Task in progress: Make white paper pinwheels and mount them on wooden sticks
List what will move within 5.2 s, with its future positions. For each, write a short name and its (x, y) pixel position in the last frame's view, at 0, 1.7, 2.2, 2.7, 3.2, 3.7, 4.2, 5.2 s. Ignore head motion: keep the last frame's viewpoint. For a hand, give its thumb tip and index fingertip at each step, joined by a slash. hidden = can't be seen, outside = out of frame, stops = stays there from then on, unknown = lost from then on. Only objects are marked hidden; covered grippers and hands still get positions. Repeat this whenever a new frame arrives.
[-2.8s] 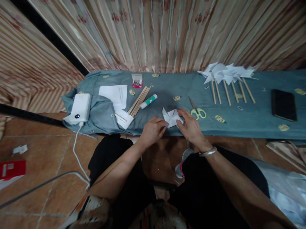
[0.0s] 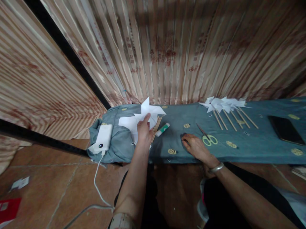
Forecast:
white paper pinwheel: (150, 113) (139, 113) (139, 112) (142, 112) (163, 114) (172, 118) (176, 120) (187, 126)
left hand: (150, 113)/(149, 116) (140, 112)/(139, 114) (141, 112)/(140, 114) (144, 110)/(142, 112) (165, 114)/(163, 116) (174, 118)/(172, 118) (178, 121)/(175, 121) (190, 126)/(188, 127)

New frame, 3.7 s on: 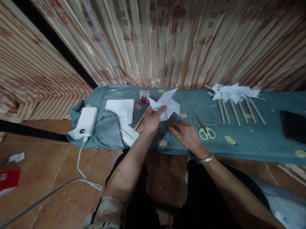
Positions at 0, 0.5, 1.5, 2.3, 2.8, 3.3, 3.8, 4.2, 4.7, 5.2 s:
white paper pinwheel: (166, 105) (170, 108) (183, 117) stops
left hand: (168, 105)/(165, 106) (172, 109)/(169, 109) (186, 117)/(184, 118) (186, 119)/(184, 119) (186, 119)/(184, 119) stops
right hand: (171, 128)/(170, 127) (173, 132)/(169, 134) (186, 121)/(187, 121) stops

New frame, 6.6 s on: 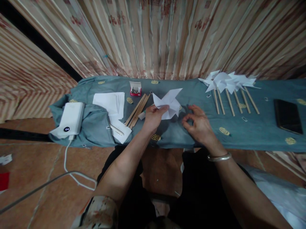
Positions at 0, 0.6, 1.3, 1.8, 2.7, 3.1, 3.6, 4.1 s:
white paper pinwheel: (168, 105) (172, 108) (176, 110) (177, 110) (169, 105) (168, 105) (169, 106) (177, 112)
left hand: (170, 106)/(168, 107) (173, 110)/(173, 110) (178, 112)/(176, 111) (178, 112)/(177, 112) (170, 106)/(169, 108) (169, 106)/(168, 108) (170, 108)/(169, 109) (177, 114)/(177, 115)
right hand: (182, 121)/(182, 122) (179, 117)/(179, 113) (181, 115)/(181, 116) (181, 114)/(181, 115) (189, 113)/(187, 113) (182, 124)/(180, 122) (176, 125)/(174, 127) (180, 117)/(180, 117)

